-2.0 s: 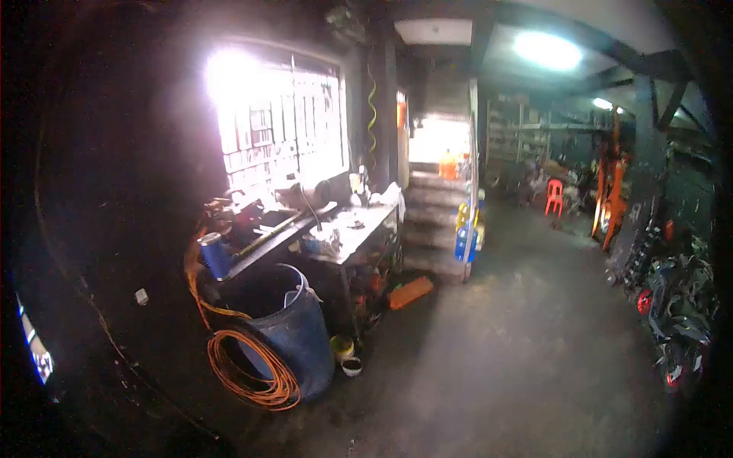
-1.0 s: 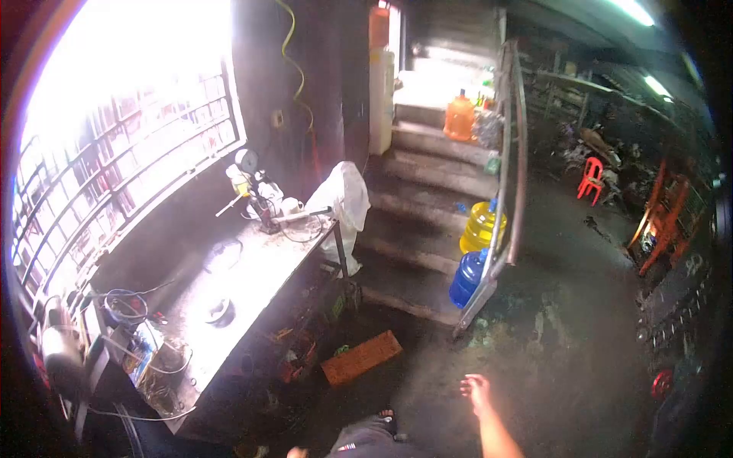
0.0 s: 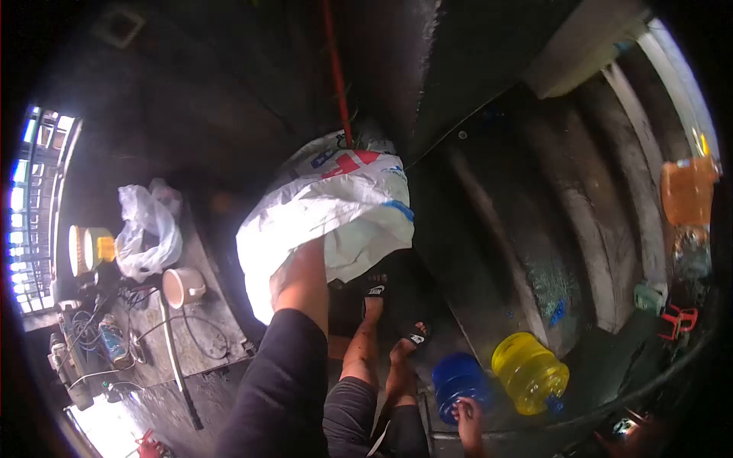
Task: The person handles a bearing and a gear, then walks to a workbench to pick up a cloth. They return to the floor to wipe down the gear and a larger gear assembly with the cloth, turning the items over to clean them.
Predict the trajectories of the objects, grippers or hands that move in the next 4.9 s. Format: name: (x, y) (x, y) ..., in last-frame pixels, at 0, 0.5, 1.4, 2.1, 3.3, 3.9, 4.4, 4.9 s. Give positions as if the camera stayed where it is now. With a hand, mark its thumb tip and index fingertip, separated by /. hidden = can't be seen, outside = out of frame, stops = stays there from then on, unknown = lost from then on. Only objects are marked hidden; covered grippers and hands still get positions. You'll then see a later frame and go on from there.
left hand: (337, 204)/(327, 196) (348, 273)/(343, 275) (353, 396)/(265, 372) unknown
right hand: (462, 404)/(459, 403) (442, 367)/(439, 362) unknown

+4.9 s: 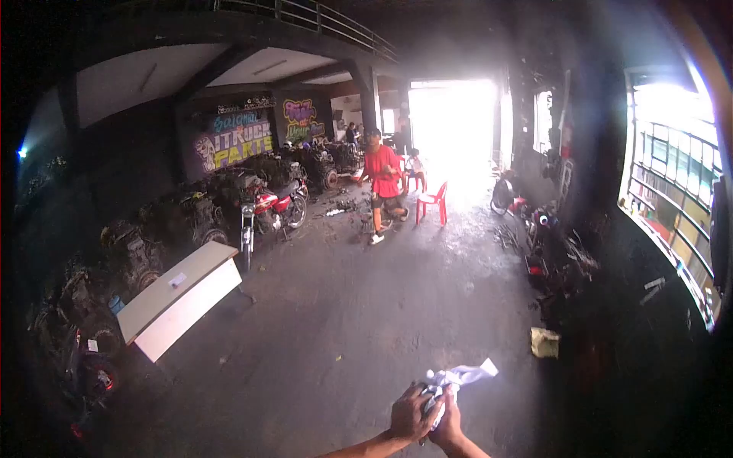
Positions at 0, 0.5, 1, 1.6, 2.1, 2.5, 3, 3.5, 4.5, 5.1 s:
white cloth: (447, 384) (439, 224) (468, 180) (464, 154) (469, 149) (458, 143) (456, 141) (437, 137) (410, 134) (405, 137)
left hand: (442, 403)/(434, 393) (447, 222)/(446, 225) (466, 177)/(465, 179) (463, 152)/(462, 152) (468, 150)/(467, 149) (458, 142)/(456, 142) (456, 140)/(455, 140) (437, 137)/(436, 137) (410, 135)/(410, 135) (406, 135)/(406, 135)
right hand: (449, 390)/(432, 384) (444, 228)/(438, 227) (466, 181)/(461, 182) (463, 157)/(463, 156) (469, 150)/(468, 150) (457, 144)/(457, 144) (457, 142)/(455, 142) (436, 138)/(435, 137) (411, 133)/(409, 134) (405, 138)/(404, 138)

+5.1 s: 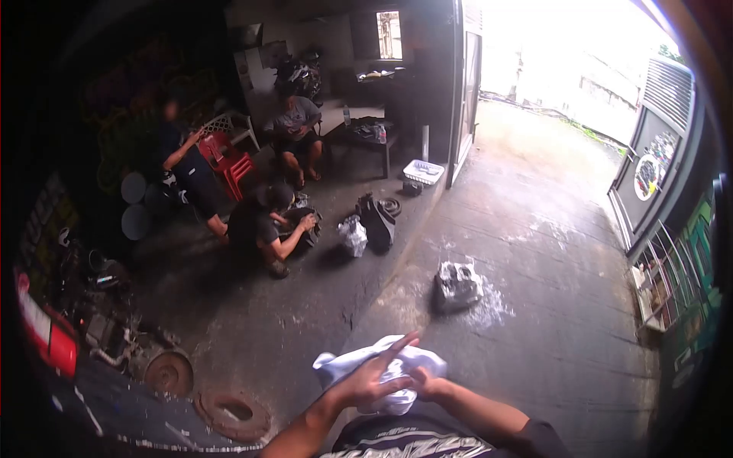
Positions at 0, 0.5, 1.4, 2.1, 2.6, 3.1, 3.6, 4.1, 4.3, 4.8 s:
white cloth: (384, 369) (355, 158) (361, 92) (327, 124) (327, 151) (325, 176) (329, 180) (326, 179) (316, 177) (306, 181)
round metal bearing gear: hidden hidden hidden (291, 203) (291, 203) (291, 203) (292, 208) (291, 204) (293, 194) (306, 181)
left hand: (411, 385)/(415, 335) (344, 150)/(340, 150) (358, 87)/(352, 86) (323, 120)/(326, 124) (332, 152)/(334, 155) (309, 192)/(308, 194) (296, 207)/(294, 209) (291, 201)/(290, 205) (293, 192)/(291, 197) (313, 178)/(309, 177)
right hand: (391, 386)/(382, 360) (361, 170)/(359, 170) (366, 100)/(364, 98) (331, 122)/(332, 126) (323, 149)/(323, 152) (324, 173)/(323, 175) (329, 177)/(327, 178) (324, 174)/(325, 178) (312, 172)/(311, 178) (307, 180)/(306, 185)

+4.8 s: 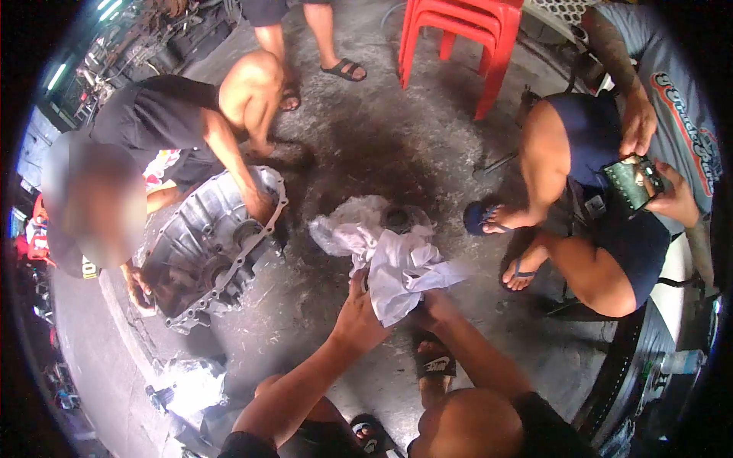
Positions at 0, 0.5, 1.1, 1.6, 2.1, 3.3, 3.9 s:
white cloth: (401, 269) (385, 280) (378, 285) (383, 286) (335, 302) (350, 305) (361, 306)
round metal bearing gear: (364, 283) (348, 293) hidden hidden hidden hidden hidden
left hand: (400, 314)/(409, 290) (370, 296)/(352, 275) (355, 319)/(332, 282) (348, 307)/(336, 300) (314, 309)/(294, 304) (328, 323)/(322, 308) (343, 322)/(341, 313)
right hand: (412, 272)/(397, 267) (404, 275)/(384, 275) (397, 290)/(392, 276) (404, 299)/(406, 271) (344, 310)/(349, 266) (359, 311)/(348, 289) (359, 308)/(351, 282)

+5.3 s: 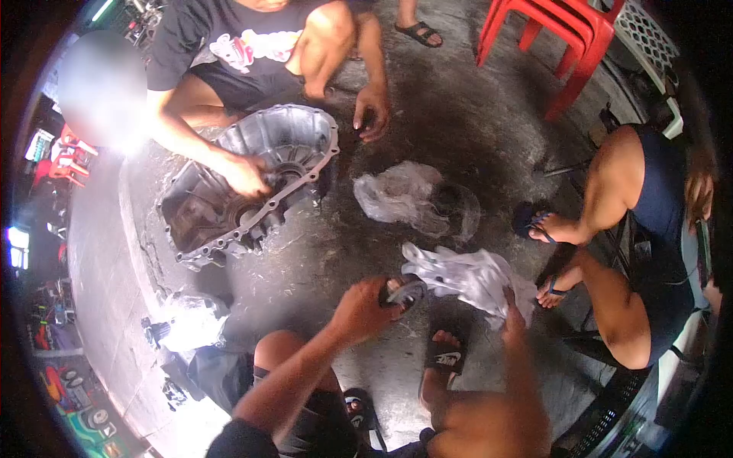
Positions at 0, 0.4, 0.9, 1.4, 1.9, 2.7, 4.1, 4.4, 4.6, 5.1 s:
white cloth: (472, 278) (464, 291) (471, 304) (477, 304) (475, 298) (502, 259) (181, 423) (248, 386) (293, 453) outside
round metal bearing gear: (404, 298) (390, 212) (381, 203) (377, 202) (377, 202) (377, 202) (377, 202) (377, 202) (377, 202) hidden
large dark metal gear assembly: (450, 200) (450, 200) (450, 200) (453, 201) (444, 199) (431, 199) outside outside hidden hidden
left hand: (399, 311)/(390, 289) (389, 216)/(381, 205) (375, 202)/(358, 189) (454, 218)/(459, 184) (451, 210)/(444, 185) (439, 244)/(427, 151) (84, 405)/(50, 277) (214, 358)/(248, 320) outside outside/(180, 424)
right hand: (512, 287)/(501, 281) (480, 300)/(478, 295) (496, 331)/(498, 325) (496, 333)/(501, 324) (515, 309)/(507, 304) (545, 257)/(520, 236) unknown

